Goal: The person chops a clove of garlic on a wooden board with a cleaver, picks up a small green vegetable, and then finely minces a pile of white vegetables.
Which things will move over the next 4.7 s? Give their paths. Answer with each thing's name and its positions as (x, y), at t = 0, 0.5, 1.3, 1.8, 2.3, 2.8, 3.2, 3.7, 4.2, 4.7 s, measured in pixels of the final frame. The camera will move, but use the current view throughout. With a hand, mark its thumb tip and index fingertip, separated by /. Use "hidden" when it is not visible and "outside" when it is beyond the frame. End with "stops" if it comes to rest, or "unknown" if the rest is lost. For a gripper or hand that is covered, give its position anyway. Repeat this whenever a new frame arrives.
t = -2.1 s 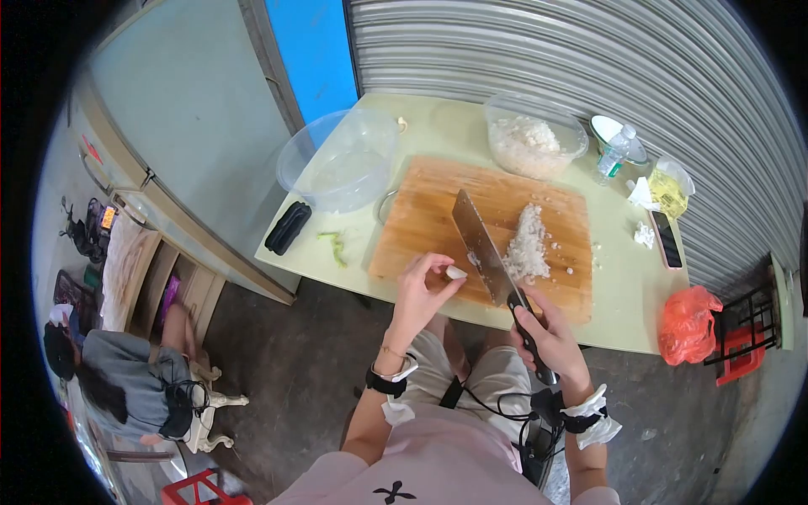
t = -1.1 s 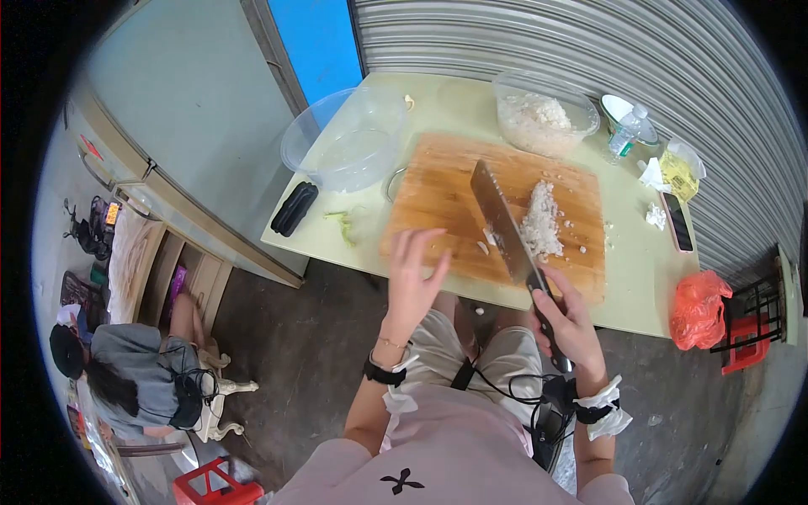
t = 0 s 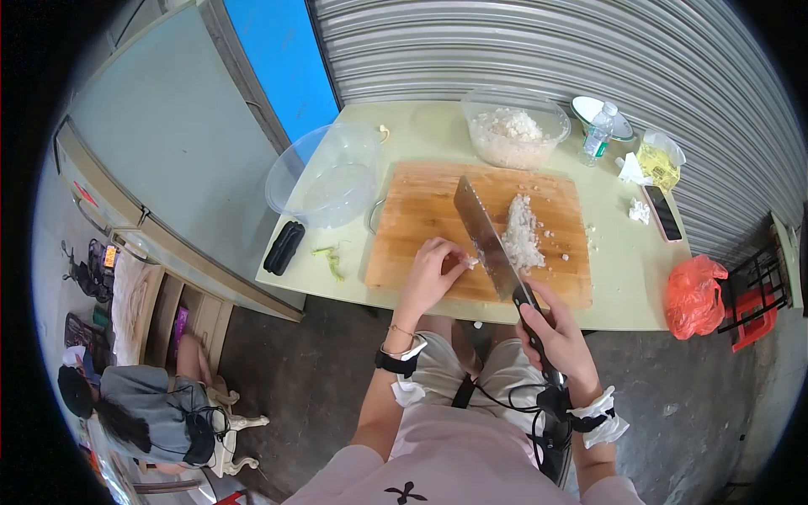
cleaver with black handle: (494, 250) (486, 252) (480, 258) (482, 255) (486, 250) (480, 259) (478, 260) (475, 259) (477, 251) (475, 248)
left hand: (466, 264)/(462, 254) (468, 267)/(460, 261) (461, 268)/(459, 263) (462, 268)/(458, 264) (457, 270)/(455, 266) (457, 268)/(448, 264) stops
right hand: (523, 307)/(518, 279) (513, 307)/(510, 280) (505, 307)/(502, 280) (508, 306)/(506, 277) (512, 308)/(508, 277) (503, 310)/(501, 280) (502, 312)/(500, 281) (500, 314)/(498, 282) (503, 313)/(502, 276) (501, 309)/(499, 271)

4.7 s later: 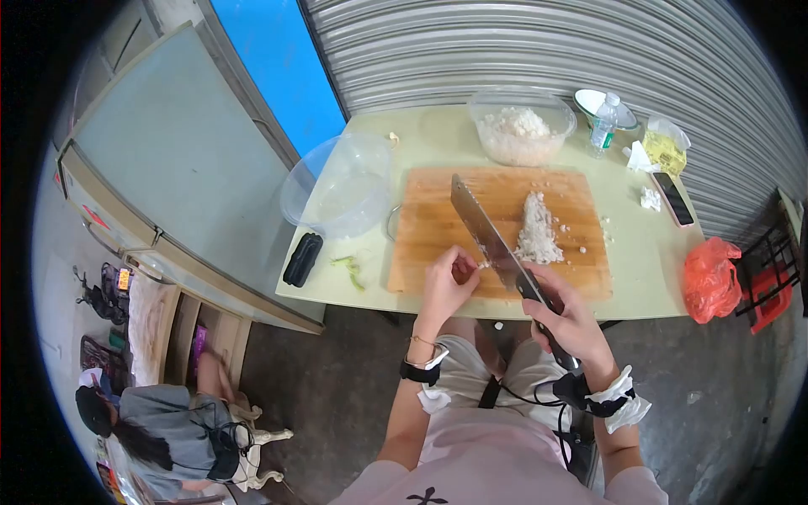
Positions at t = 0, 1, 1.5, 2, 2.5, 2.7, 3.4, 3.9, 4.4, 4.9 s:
cleaver with black handle: (495, 246) (491, 256) (496, 255) (507, 245) (514, 243) (511, 249) (516, 247) (522, 246) (514, 244) (508, 254)
left hand: (476, 270)/(469, 266) (464, 258)/(458, 253) (465, 258)/(461, 255) stops
right hand: (525, 304)/(520, 267) (521, 309)/(516, 275) (527, 309)/(522, 275) (539, 303)/(535, 267) (541, 306)/(538, 269) (541, 304)/(537, 268) (538, 304)/(538, 268) (548, 300)/(547, 263) (543, 300)/(540, 263) (538, 305)/(533, 269)

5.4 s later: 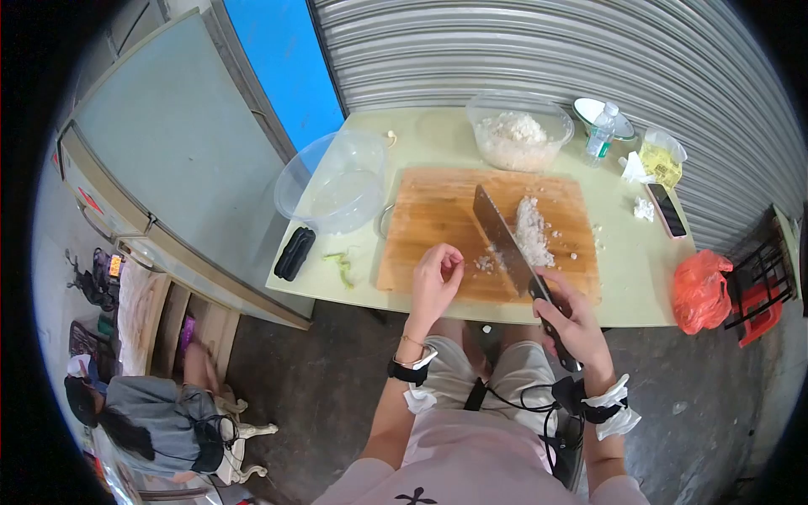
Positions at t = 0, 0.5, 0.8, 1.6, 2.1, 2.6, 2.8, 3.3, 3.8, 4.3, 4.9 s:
cleaver with black handle: (510, 252) (508, 252) (511, 257) (525, 257) (528, 255) (479, 259) (508, 252) (519, 246) (524, 243) (585, 230) (586, 241)
left hand: (460, 262)/(457, 258) (461, 263)/(457, 260) (465, 257)/(462, 252) (483, 275)/(478, 255) (489, 266)/(493, 256) (440, 266)/(441, 255) (449, 268)/(449, 256) (485, 260)/(485, 251) (482, 262)/(481, 259) stops
right hand: (536, 305)/(535, 270) (535, 306)/(532, 272) (536, 311)/(535, 276) (543, 312)/(545, 278) (542, 310)/(546, 273) (505, 311)/(501, 275) (529, 303)/(526, 267) (537, 300)/(538, 264) (545, 299)/(545, 261) (597, 285)/(603, 251) (593, 292)/(599, 262)

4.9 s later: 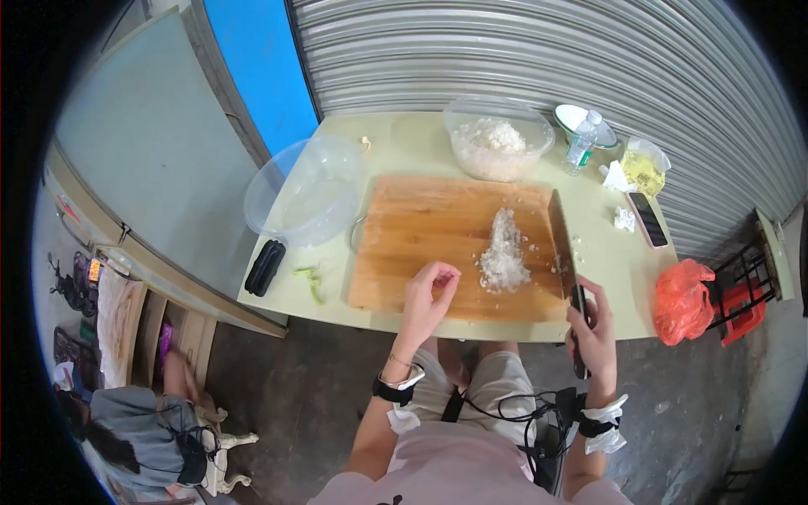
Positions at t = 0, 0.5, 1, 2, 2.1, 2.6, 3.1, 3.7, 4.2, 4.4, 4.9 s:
cleaver with black handle: (564, 258) (539, 245) (531, 250) (534, 244) (523, 253) (527, 255) (517, 257) (516, 254) (521, 253) (525, 246) (512, 239)
left hand: (456, 276)/(454, 274) (455, 278)/(454, 274) (455, 279)/(455, 274) (453, 279)/(454, 275) (455, 280)/(455, 275) (454, 282)/(455, 277) (504, 319)/(501, 313) (553, 305)/(553, 298) (555, 311)/(555, 313) (553, 314)/(549, 314) (521, 291)/(520, 294)
right hand: (571, 310)/(578, 279) (555, 307)/(561, 270) (548, 309)/(551, 274) (554, 303)/(557, 269) (541, 311)/(542, 276) (548, 310)/(551, 271) (534, 312)/(537, 276) (551, 318)/(546, 294) (549, 360)/(574, 302) (559, 346)/(581, 300) (608, 293)/(616, 260)

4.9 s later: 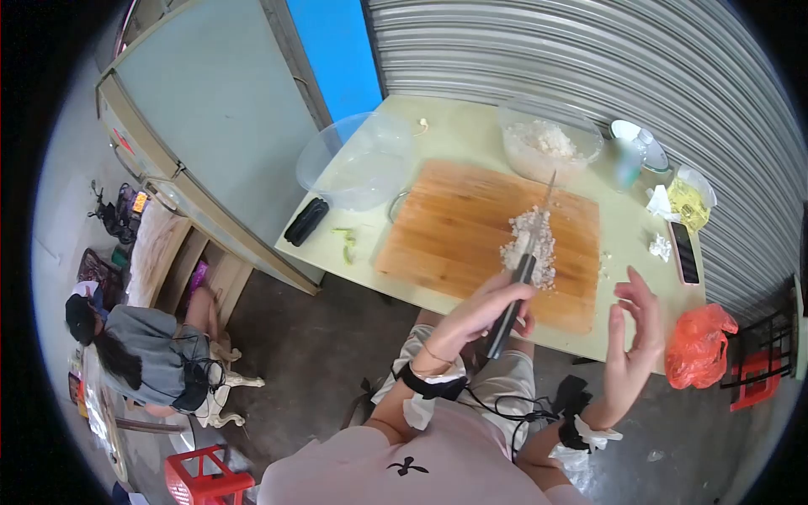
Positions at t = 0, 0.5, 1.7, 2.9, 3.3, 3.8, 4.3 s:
cleaver with black handle: (534, 235) (526, 230) (518, 242) (510, 236) (517, 238) (495, 240) (485, 236)
left hand: (532, 287)/(533, 290) (513, 291)/(513, 297) (500, 300)/(507, 299) (497, 304)/(501, 297) (498, 312)/(503, 300) (482, 302)/(485, 294) (464, 302)/(468, 293)
right hand: (613, 306)/(628, 275) (585, 302)/(592, 286) (476, 331)/(498, 273) (470, 330)/(495, 269) (471, 333)/(496, 268) (459, 317)/(483, 258) (443, 316)/(468, 257)

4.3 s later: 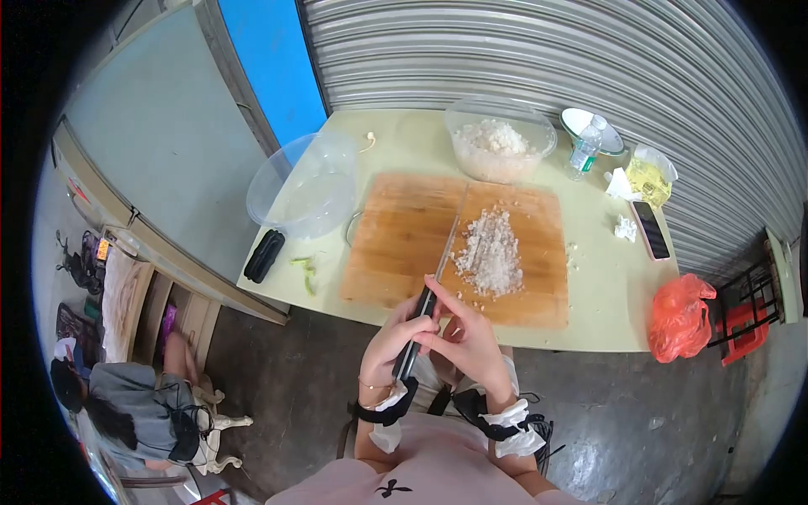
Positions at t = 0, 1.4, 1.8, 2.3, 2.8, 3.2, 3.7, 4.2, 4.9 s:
cleaver with black handle: (446, 250) (473, 254) (479, 254) (486, 255) (491, 258) (496, 256) (501, 259) (512, 259) (519, 265)
left hand: (435, 320)/(437, 310) (464, 319)/(465, 314) (468, 322)/(472, 316) (478, 318)/(480, 314) (483, 315)/(485, 313) (493, 315)/(493, 317) (500, 319)/(501, 319) (512, 329)/(511, 326) (517, 329)/(519, 326)
right hand: (415, 339)/(431, 275) (441, 343)/(460, 281) (449, 338)/(464, 283) (457, 337)/(472, 282) (463, 339)/(477, 283) (470, 340)/(483, 283) (477, 342)/(490, 285) (488, 350)/(503, 292) (493, 352)/(509, 293)

